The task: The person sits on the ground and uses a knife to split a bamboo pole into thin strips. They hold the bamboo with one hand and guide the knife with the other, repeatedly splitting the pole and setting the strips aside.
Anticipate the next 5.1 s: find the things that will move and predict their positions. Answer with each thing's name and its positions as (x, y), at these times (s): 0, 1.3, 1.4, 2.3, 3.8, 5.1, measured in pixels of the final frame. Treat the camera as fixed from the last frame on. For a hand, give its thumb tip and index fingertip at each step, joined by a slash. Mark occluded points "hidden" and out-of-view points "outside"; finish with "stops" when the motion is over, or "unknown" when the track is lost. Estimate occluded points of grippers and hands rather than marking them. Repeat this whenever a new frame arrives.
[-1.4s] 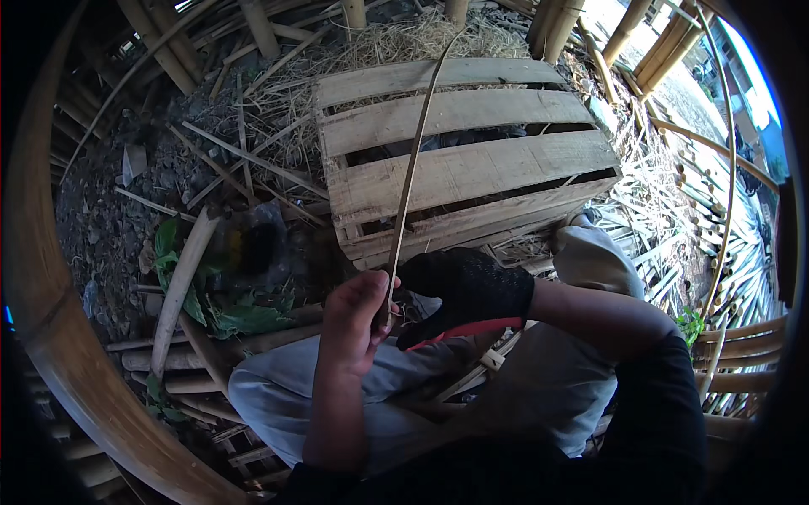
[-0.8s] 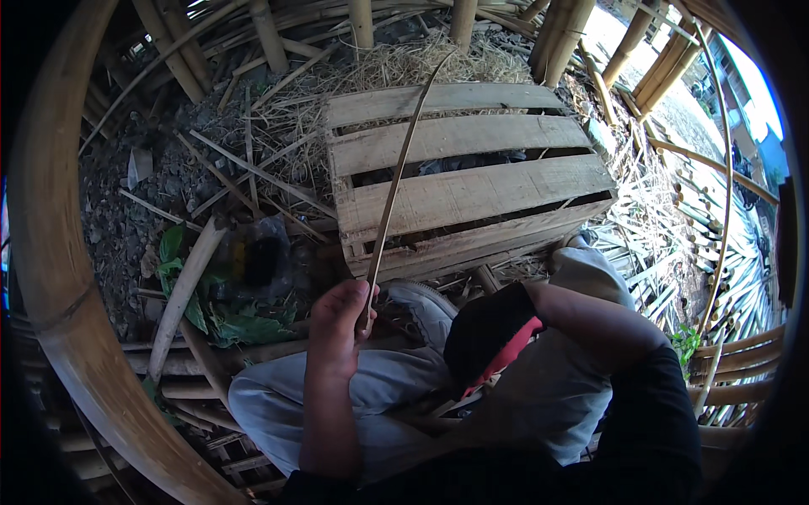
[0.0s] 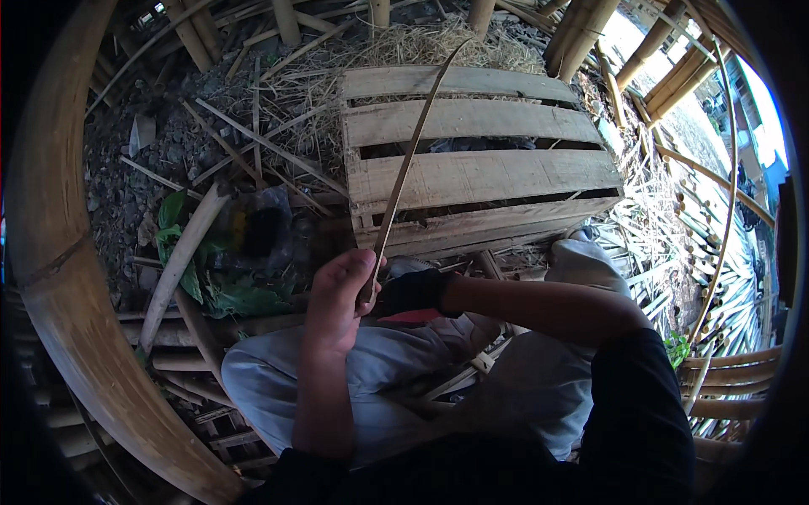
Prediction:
thin bamboo strip: (404, 168) (403, 127) (403, 127) (459, 136) (429, 159) (440, 173)
knife with pink handle: hidden hidden hidden (544, 265) (554, 283) (491, 127)
left hand: (367, 254)/(380, 263) (346, 246)/(353, 247) (344, 246)/(352, 243) (404, 250)/(409, 235) (388, 279)/(388, 278) (414, 283)/(426, 291)
right hand: (376, 315)/(374, 303) (517, 268)/(506, 256) (534, 249)/(528, 232) (566, 188)/(556, 183) (551, 298)/(550, 285) (521, 128)/(490, 112)

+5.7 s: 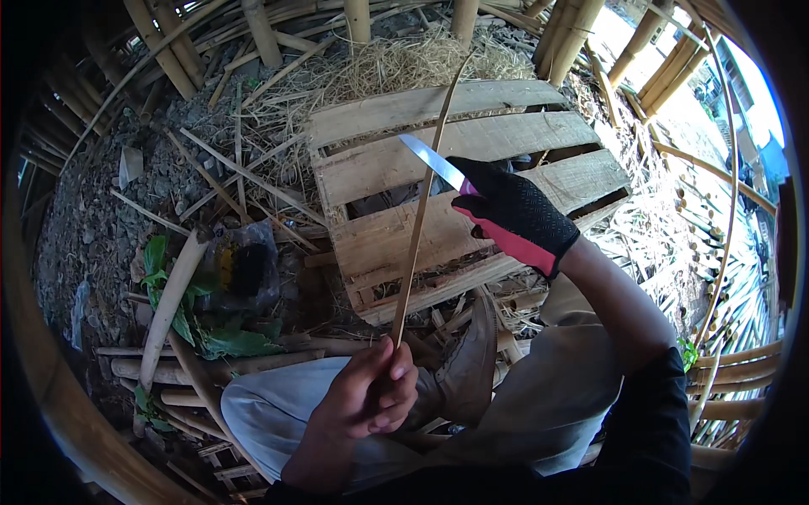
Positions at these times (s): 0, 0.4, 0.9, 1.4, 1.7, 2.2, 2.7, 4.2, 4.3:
thin bamboo strip: (423, 202) (458, 213) (461, 223) (449, 224) (453, 215) (448, 219) (449, 219) (459, 213) (457, 219)
knife with pink handle: (455, 178) (452, 241) (460, 257) (455, 279) (447, 282) (449, 253) (454, 230) (455, 256) (453, 248)
left hand: (377, 339)/(395, 370) (395, 340)/(423, 354) (406, 340)/(413, 359) (395, 336)/(403, 352) (398, 335)/(404, 352) (396, 342)/(402, 365) (392, 340)/(402, 366) (400, 347)/(409, 372) (397, 349)/(407, 374)
right hand: (459, 208)/(454, 164) (462, 258)/(459, 244) (473, 281)/(473, 259) (463, 302)/(453, 292) (461, 302)/(442, 287) (465, 266)/(468, 259) (456, 243)/(469, 239) (442, 288)/(454, 267) (442, 281)/(458, 264)

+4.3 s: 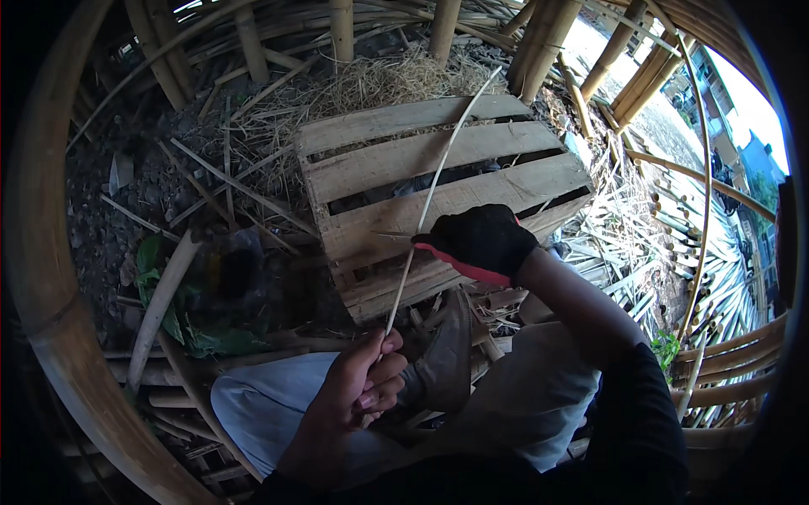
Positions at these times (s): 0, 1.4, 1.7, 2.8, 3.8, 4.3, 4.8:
thin bamboo strip: (425, 211) (331, 184) (325, 187) (362, 188) hidden hidden hidden
knife with pink handle: (423, 239) (581, 170) (574, 181) (501, 193) (465, 88) (461, 84) (462, 79)
slatted wooden crate: (437, 197) (432, 202) (434, 203) (460, 203) (440, 173) (433, 171) (433, 169)
left hand: (376, 328)/(386, 349) (321, 281)/(323, 260) (325, 275)/(316, 249) (363, 242)/(364, 248) (332, 112)/(314, 118) (326, 105)/(310, 114) (326, 103)/(315, 115)
right hand: (415, 268)/(430, 257) (581, 159)/(583, 172) (569, 173)/(575, 187) (496, 201)/(507, 201) (462, 89)/(466, 100) (456, 83)/(463, 92) (458, 82)/(464, 91)

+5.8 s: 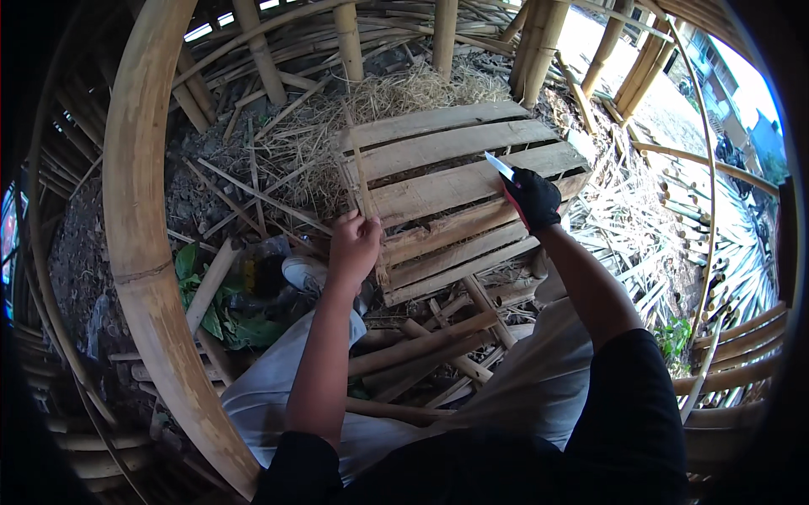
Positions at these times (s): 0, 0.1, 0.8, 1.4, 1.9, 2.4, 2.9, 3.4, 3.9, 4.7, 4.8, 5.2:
thin bamboo strip: (364, 189) (373, 195) (433, 202) (491, 216) (529, 184) (512, 137) (524, 167) (531, 174) (458, 204) (426, 207) (438, 214) (448, 224)
knife with pink handle: (509, 174) (512, 174) (424, 214) hidden hidden (520, 146) (525, 151) (493, 184) (460, 216) (460, 211) (454, 228) (436, 249)
left hand: (378, 215)/(378, 226) (383, 224)/(376, 232) (445, 273)/(420, 278) (166, 30)/(148, 86) (83, 121)/(112, 125) (93, 132)/(143, 131) (124, 75)/(176, 89) (135, 209)/(99, 136) (445, 276)/(454, 287) (386, 286)/(405, 284) (405, 287)/(422, 282) (423, 283)/(439, 284)
right hand: (506, 182)/(516, 181) (508, 183)/(517, 183) (426, 209)/(420, 247) (480, 204)/(475, 234) (522, 180)/(510, 185) (497, 153)/(501, 164) (514, 158)/(508, 168) (522, 179)/(507, 192) (452, 243)/(445, 225) (467, 226)/(463, 217) (458, 231)/(456, 221) (449, 262)/(433, 250)

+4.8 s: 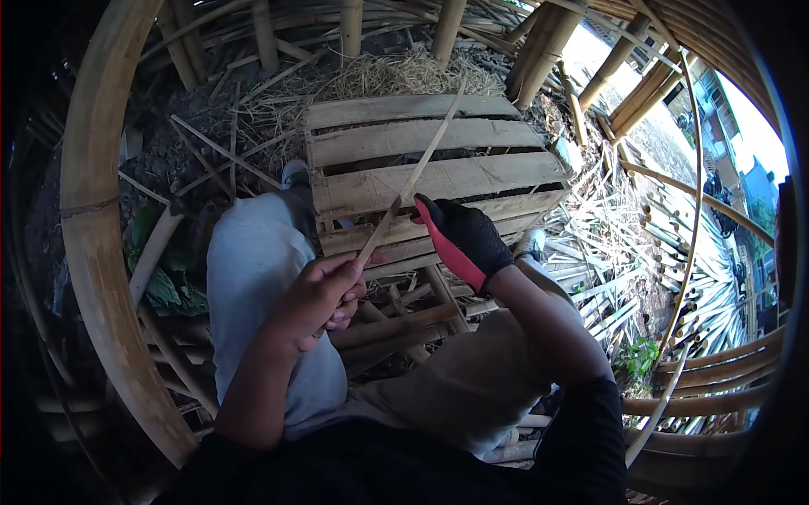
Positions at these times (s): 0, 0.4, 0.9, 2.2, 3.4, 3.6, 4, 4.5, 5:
thin bamboo strip: (404, 193) (415, 206) (412, 194) (420, 200) (414, 203) (417, 207) (409, 201) (416, 205) (417, 201)
knife with pink handle: (421, 212) (399, 232) (400, 257) (410, 263) (420, 248) (420, 256) (420, 237) (437, 227) (425, 241)
left hand: (360, 266)/(379, 265) (381, 265)/(398, 269) (382, 270)/(387, 284) (382, 277)/(391, 292) (380, 279)/(390, 301) (384, 283)/(394, 304) (378, 283)/(389, 305) (384, 288)/(395, 310) (382, 280)/(389, 302)
right hand: (424, 214)/(424, 206) (412, 247)/(397, 233) (421, 271)/(394, 260) (419, 265)/(405, 235) (423, 238)/(414, 218) (421, 241)/(413, 222) (422, 229)/(422, 221) (441, 218)/(442, 208) (423, 223)/(421, 214)

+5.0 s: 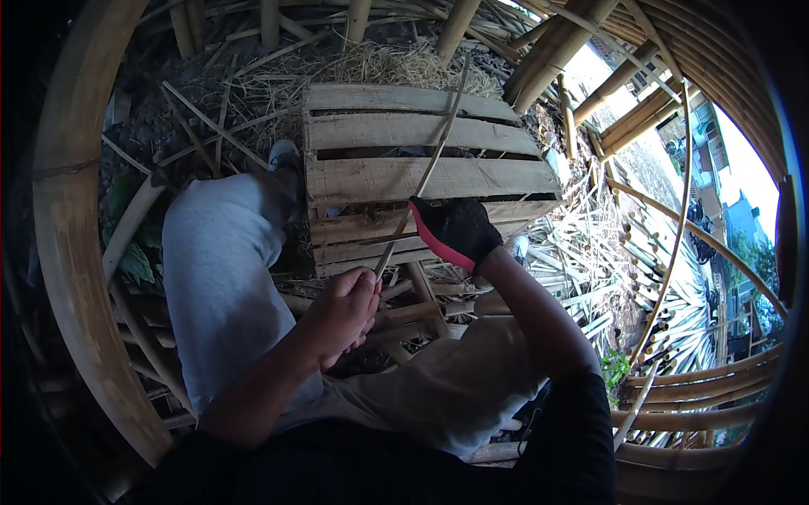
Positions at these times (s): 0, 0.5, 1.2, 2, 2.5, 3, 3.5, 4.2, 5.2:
thin bamboo strip: (418, 193) (402, 184) (407, 193) (416, 191) (425, 206) (446, 205) (450, 207) (423, 183) (439, 203)
knife with pink handle: (417, 235) (408, 226) (405, 251) (409, 234) (450, 199) (484, 185) (480, 194) (477, 194) (427, 243)
left hand: (374, 272)/(380, 295) (363, 262)/(368, 285) (374, 261)/(376, 285) (377, 276)/(381, 300) (386, 285)/(387, 310) (392, 288)/(390, 313) (390, 288)/(388, 313) (374, 267)/(373, 292) (391, 284)/(394, 307)
right hand: (418, 216)/(416, 207) (409, 207)/(420, 215) (411, 236)/(408, 222) (415, 221)/(419, 215) (453, 179)/(462, 197) (483, 168)/(492, 196) (482, 179)/(492, 199) (484, 173)/(485, 204) (426, 232)/(431, 232)

